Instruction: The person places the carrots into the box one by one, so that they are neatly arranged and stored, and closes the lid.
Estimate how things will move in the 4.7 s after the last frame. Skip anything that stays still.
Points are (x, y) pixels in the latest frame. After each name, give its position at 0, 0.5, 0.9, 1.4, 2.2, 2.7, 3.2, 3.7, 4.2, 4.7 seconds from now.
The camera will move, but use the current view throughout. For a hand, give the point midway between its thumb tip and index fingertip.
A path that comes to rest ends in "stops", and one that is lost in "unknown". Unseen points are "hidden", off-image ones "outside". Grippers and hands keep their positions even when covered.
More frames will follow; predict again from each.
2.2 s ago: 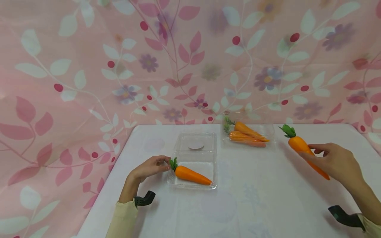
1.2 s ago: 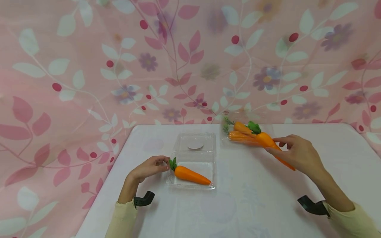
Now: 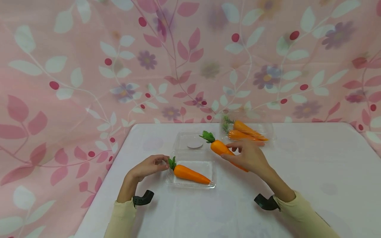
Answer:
orange toy carrot with green leaves: (225, 152) (212, 153) (202, 153) (193, 156) (190, 163) (189, 165) stops
right hand: (223, 153) (209, 154) (200, 154) (190, 156) (187, 165) (188, 169) (193, 160) (206, 148) (214, 148) (214, 149)

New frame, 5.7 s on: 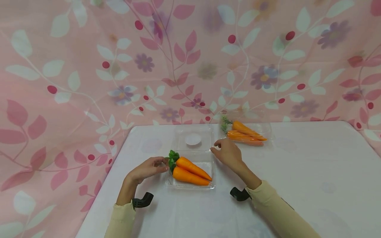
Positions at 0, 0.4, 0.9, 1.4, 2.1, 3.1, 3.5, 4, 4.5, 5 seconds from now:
left hand: (167, 168) (167, 168) (167, 168) (167, 168) (166, 168) (166, 168) (162, 171) (163, 180) stops
right hand: (212, 148) (211, 149) (211, 151) (211, 156) (214, 158) (212, 165) (212, 165) (212, 166) (214, 169) (215, 182)

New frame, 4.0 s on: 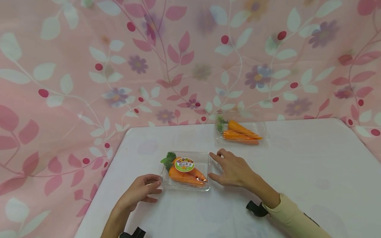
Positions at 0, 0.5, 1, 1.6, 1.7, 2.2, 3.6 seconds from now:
right hand: (208, 166) (210, 169) (211, 182) (205, 186) stops

